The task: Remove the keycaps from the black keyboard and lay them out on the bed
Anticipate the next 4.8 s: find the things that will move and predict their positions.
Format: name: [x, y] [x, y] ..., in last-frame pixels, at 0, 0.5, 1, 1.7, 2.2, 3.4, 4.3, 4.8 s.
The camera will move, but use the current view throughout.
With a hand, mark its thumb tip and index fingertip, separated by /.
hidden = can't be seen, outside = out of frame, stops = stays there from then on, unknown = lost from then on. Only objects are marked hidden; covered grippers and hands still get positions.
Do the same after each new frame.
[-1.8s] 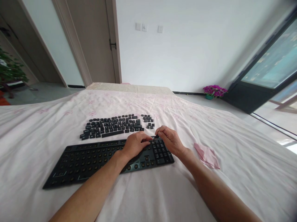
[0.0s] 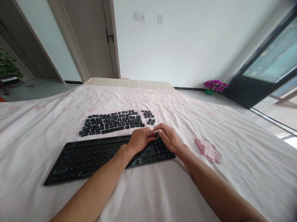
black binder clip: [156, 133] [157, 132] [149, 122] [146, 124] [147, 125] [161, 131] [159, 133] [159, 133]
left hand: [157, 138]/[156, 138] [158, 134]/[157, 135] [152, 129]/[152, 131] [146, 128]/[146, 132] [147, 128]/[146, 131] [154, 138]/[156, 136] [155, 139]/[158, 136] [161, 137]/[160, 138]
right hand: [159, 129]/[155, 133] [163, 129]/[157, 131] [153, 133]/[151, 132] [163, 113]/[161, 112] [161, 112]/[158, 111] [163, 128]/[163, 132] [161, 130]/[161, 135] [163, 133]/[161, 137]

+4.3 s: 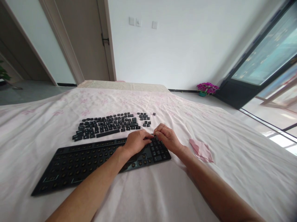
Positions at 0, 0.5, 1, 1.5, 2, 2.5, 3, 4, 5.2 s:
black binder clip: [154, 135] [155, 135] [149, 128] [148, 133] [142, 127] [142, 126] [142, 126] [163, 132] [161, 134]
black keycap: hidden hidden hidden [154, 135] [160, 117] [157, 113] stops
left hand: [150, 141]/[154, 138] [157, 139]/[155, 140] [152, 133]/[150, 136] [151, 133]/[153, 134] [144, 128]/[144, 129] [145, 128]/[144, 129] [145, 128]/[145, 129] [152, 139]/[155, 136] [162, 136]/[160, 139]
right hand: [156, 132]/[156, 137] [158, 135]/[157, 139] [156, 132]/[152, 128] [152, 138]/[150, 136] [160, 118]/[160, 116] [159, 113]/[158, 113] [160, 113]/[159, 112] [165, 126]/[163, 131] [164, 131]/[161, 135]

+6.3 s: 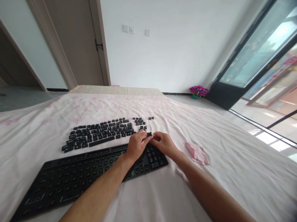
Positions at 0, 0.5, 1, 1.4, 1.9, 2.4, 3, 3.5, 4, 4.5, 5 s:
black binder clip: [149, 134] [140, 128] [143, 130] [144, 130] [144, 131] [154, 135] [162, 138] [157, 140] [158, 140] [158, 139] [159, 136]
black keycap: [154, 138] [158, 127] [156, 117] stops
left hand: [152, 136]/[152, 138] [144, 130]/[144, 134] [146, 131]/[146, 136] [146, 131]/[145, 137] [146, 132]/[145, 138] [154, 142]/[154, 138] [153, 144]/[155, 142] [153, 145]/[154, 143] [153, 145]/[155, 142] [158, 144]/[157, 143] [160, 140]/[158, 140]
right hand: [151, 140]/[151, 141] [159, 128]/[157, 126] [157, 118]/[156, 117] [157, 118]/[155, 117] [158, 117]/[157, 113] [156, 131]/[155, 135] [164, 132]/[163, 137] [156, 137]/[155, 141] [160, 136]/[159, 141] [160, 136]/[158, 141] [162, 134]/[158, 137]

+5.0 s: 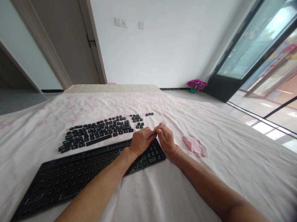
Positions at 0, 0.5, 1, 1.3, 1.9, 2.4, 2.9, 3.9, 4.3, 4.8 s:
black binder clip: [155, 131] [145, 125] [143, 123] [142, 123] [143, 123] [143, 123] [151, 130] [145, 138] stops
black keycap: hidden [152, 130] [153, 132] [159, 117] [156, 113] stops
left hand: [157, 135]/[155, 136] [150, 130]/[149, 132] [146, 126]/[147, 126] [146, 125]/[146, 127] [147, 126]/[148, 127] [146, 126]/[147, 127] [152, 132]/[151, 134] [142, 147]/[144, 143] [147, 147]/[146, 146] [147, 148]/[147, 146]
right hand: [159, 129]/[155, 133] [152, 132]/[150, 130] [154, 134]/[152, 130] [159, 118]/[158, 116] [157, 114]/[156, 113] [157, 114]/[156, 111] [152, 126]/[149, 124] [147, 137]/[146, 142] [147, 139]/[146, 144] [149, 139]/[147, 142]

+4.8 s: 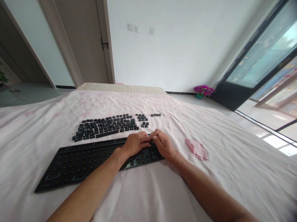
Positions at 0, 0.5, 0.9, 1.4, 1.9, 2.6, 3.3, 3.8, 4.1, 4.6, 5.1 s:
black binder clip: [151, 138] [152, 137] [143, 128] [139, 124] [139, 124] [141, 125] [144, 127] [156, 132] [155, 135] [154, 137] [155, 139]
black keycap: hidden hidden [150, 135] [154, 125] [156, 119] [152, 118] stops
left hand: [151, 145]/[151, 144] [153, 142]/[151, 142] [147, 134]/[146, 135] [143, 129]/[141, 133] [143, 130]/[143, 131] [144, 130]/[145, 131] [145, 132]/[145, 135] [150, 140]/[152, 137] [150, 144]/[152, 140] [151, 145]/[153, 143] [155, 143]/[156, 143]
right hand: [154, 136]/[151, 140] [154, 136]/[151, 140] [153, 135]/[150, 135] [152, 145]/[151, 143] [158, 118]/[157, 118] [154, 117]/[153, 117] [156, 115]/[154, 115] [156, 127]/[154, 132] [158, 132]/[155, 137] [157, 136]/[155, 142] [157, 138]/[154, 142]

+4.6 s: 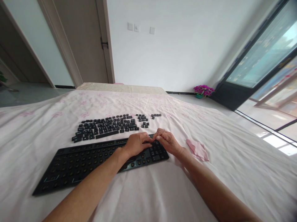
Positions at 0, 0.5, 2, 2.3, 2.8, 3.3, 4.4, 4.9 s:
black binder clip: [155, 138] [156, 140] [147, 132] [147, 131] [147, 131] [152, 134] [161, 140] [161, 139]
left hand: [152, 146]/[153, 143] [156, 143]/[157, 144] [148, 133]/[150, 133] [148, 133]/[150, 133] [148, 133]/[150, 133] [153, 139]/[152, 139] [160, 144]/[159, 144] [160, 142]/[160, 142]
right hand: [158, 137]/[156, 143] [158, 139]/[155, 143] [160, 118]/[159, 118] [159, 117]/[158, 117] [159, 115]/[158, 115] [153, 133]/[150, 134] [164, 134]/[162, 139] [164, 138]/[160, 141]

